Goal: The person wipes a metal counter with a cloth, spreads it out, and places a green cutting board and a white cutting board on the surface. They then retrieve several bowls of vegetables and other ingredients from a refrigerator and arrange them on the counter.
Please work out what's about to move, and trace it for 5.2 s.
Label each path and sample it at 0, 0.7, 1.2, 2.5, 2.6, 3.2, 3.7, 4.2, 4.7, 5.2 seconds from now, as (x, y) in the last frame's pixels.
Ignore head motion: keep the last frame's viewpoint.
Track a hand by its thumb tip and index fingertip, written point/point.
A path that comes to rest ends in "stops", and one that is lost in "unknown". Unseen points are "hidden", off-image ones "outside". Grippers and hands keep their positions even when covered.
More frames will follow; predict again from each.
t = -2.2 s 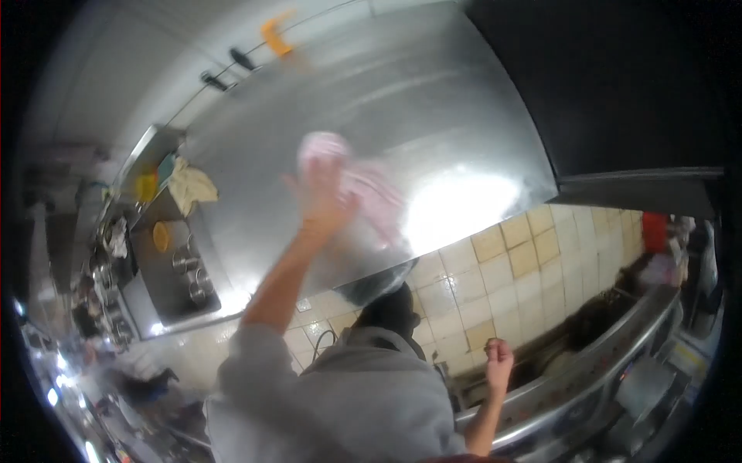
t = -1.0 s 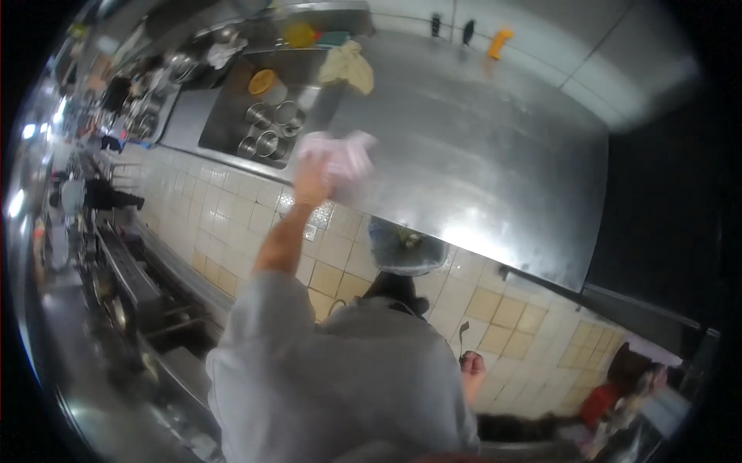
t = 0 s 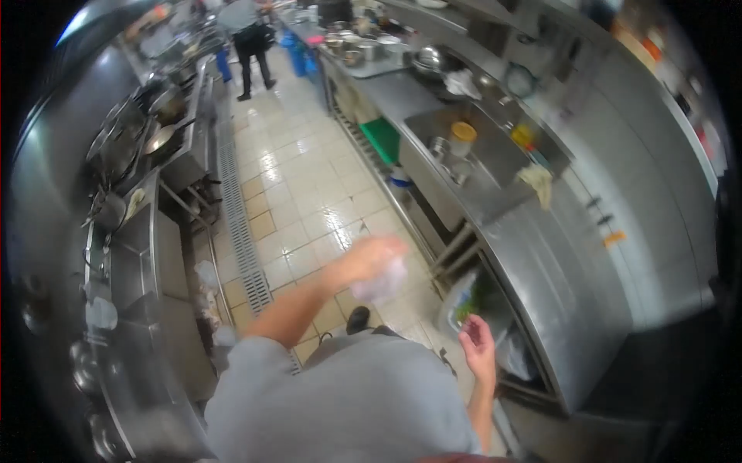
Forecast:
pink striped cloth: (380, 279) (383, 241) (404, 235) (384, 223) (391, 227) (391, 208) (382, 179) (393, 175) (513, 161) (620, 283)
left hand: (401, 254)/(400, 253) (372, 219)/(380, 206) (409, 216)/(427, 215) (374, 176)/(379, 172) (377, 185)/(383, 180) (381, 135)/(383, 130) (367, 95)/(373, 95) (352, 102)/(357, 106) (422, 16)/(439, 22) (695, 173)/(694, 178)
right hand: (461, 334)/(469, 319) (403, 247)/(405, 236) (396, 241)/(409, 215) (435, 214)/(431, 215) (436, 215)/(433, 216) (402, 245)/(409, 241) (466, 253)/(463, 237) (479, 227)/(475, 221) (596, 261)/(598, 243) (688, 353)/(688, 347)

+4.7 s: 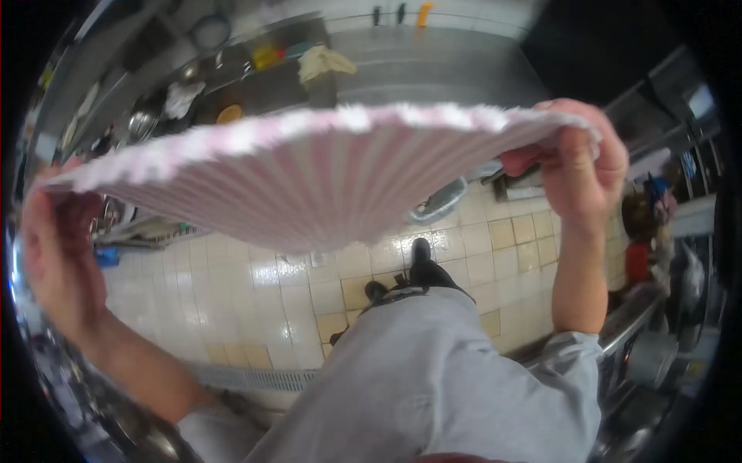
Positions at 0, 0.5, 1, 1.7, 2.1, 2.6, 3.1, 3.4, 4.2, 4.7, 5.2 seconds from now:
pink striped cloth: (330, 174) (526, 59) (479, 78) (447, 94) (421, 96) (443, 93) (444, 106) (445, 100) (401, 106) (405, 93) (411, 97)
right hand: (574, 136)/(545, 103) (647, 55)/(637, 45) unknown

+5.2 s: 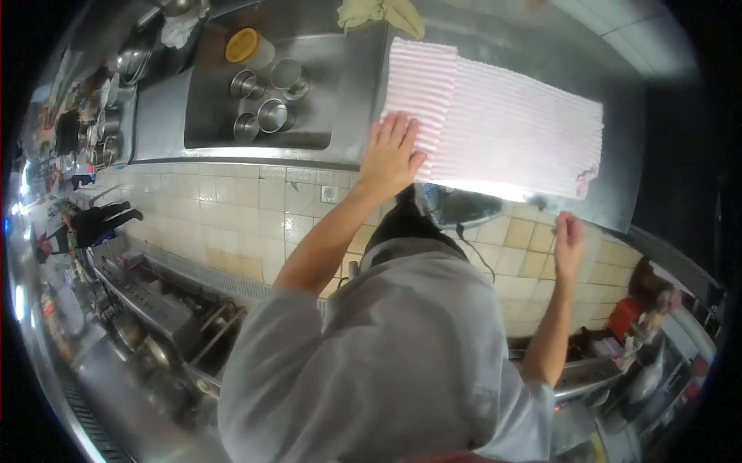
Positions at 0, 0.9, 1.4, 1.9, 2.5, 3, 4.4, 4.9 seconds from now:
pink striped cloth: (489, 122) (499, 134) (509, 136) (514, 144) (533, 156) (525, 146) (478, 128) (478, 128)
left hand: (422, 150)/(413, 119) (430, 128)/(415, 98) (487, 144)/(482, 111) (559, 198)/(567, 165) (607, 129)/(613, 123) (602, 117)/(604, 116) (367, 317)/(358, 314) (359, 346)/(360, 344)
right hand: (563, 220)/(561, 216) (584, 195)/(592, 192) (597, 213)/(591, 211) (595, 229)/(590, 226) (588, 223)/(589, 222) (593, 234)/(589, 230) (543, 172)/(537, 168) (502, 232)/(493, 233)

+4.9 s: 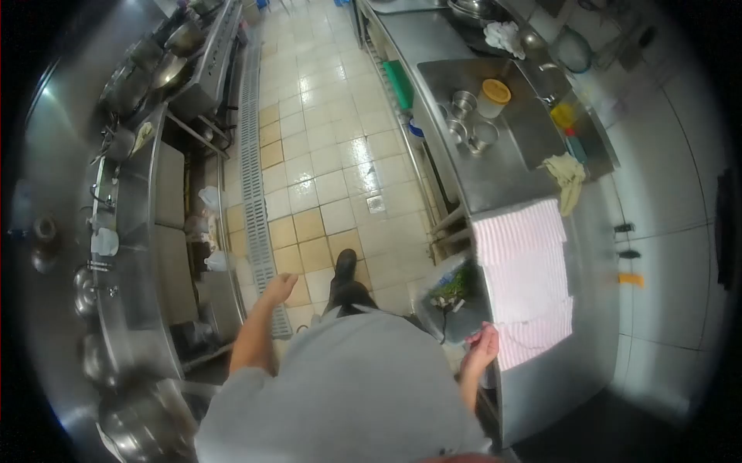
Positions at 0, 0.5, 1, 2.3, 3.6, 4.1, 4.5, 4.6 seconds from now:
left hand: (295, 276)/(290, 277) (256, 246)/(258, 253) (252, 220)/(254, 226) (270, 123)/(269, 129) (399, 77)/(401, 80) (391, 81)/(393, 85) (389, 80)/(391, 84) (385, 81)/(387, 85)
right hand: (492, 327)/(485, 324) (378, 235)/(373, 239) (399, 214)/(390, 216) (391, 98)/(389, 103) (421, 62)/(427, 67) (420, 64)/(416, 65) stops

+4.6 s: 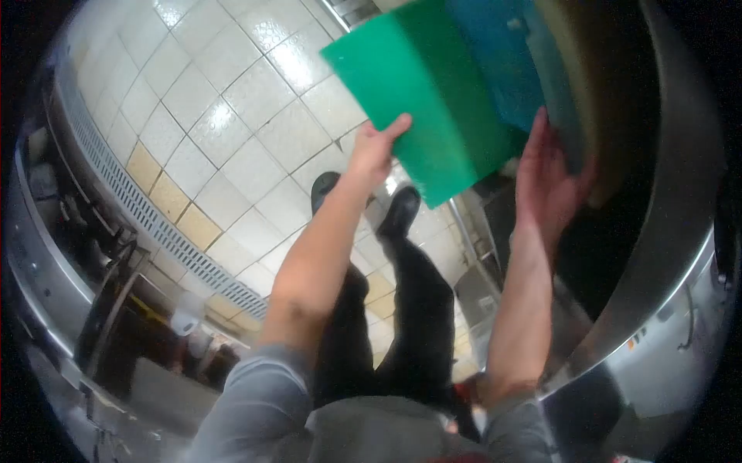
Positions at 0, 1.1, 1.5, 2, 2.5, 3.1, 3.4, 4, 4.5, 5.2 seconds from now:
green cutting board: (420, 98) (278, 213) (199, 341) hidden hidden (580, 448) (574, 442) (560, 424) (568, 405) (585, 383)
left hand: (409, 116)/(406, 112) (208, 354)/(199, 319) (165, 457)/(155, 432) unknown
right hand: (597, 149)/(566, 115) (475, 203)/(450, 185) (387, 288)/(381, 254) outside unknown

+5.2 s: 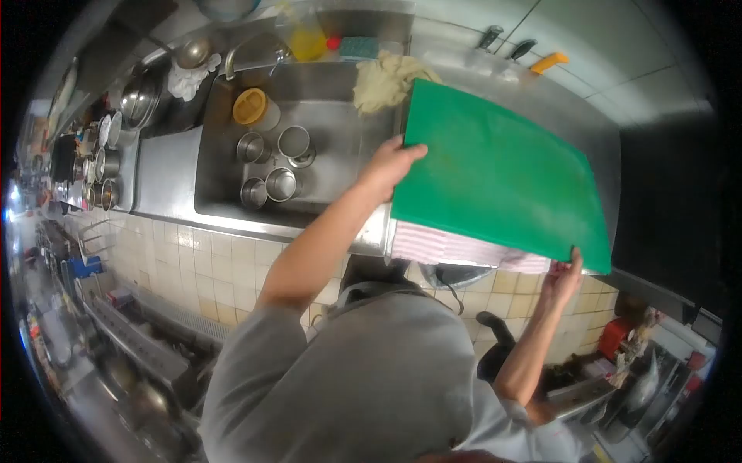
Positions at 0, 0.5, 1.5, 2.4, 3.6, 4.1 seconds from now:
green cutting board: (504, 179) (492, 195) (492, 204) (484, 189) stops
pale yellow rag: (388, 81) (388, 81) (388, 81) (388, 81) (396, 83) (401, 47)
left hand: (425, 145)/(428, 143) (410, 193)/(411, 176) (417, 271)/(426, 230) (386, 200)/(387, 165) (368, 78)/(384, 60) (394, 53)/(402, 36)
right hand: (574, 252)/(571, 246) (545, 268)/(543, 259) (551, 276)/(553, 276) (513, 297)/(514, 293) (478, 298)/(484, 293) (473, 296)/(477, 291)

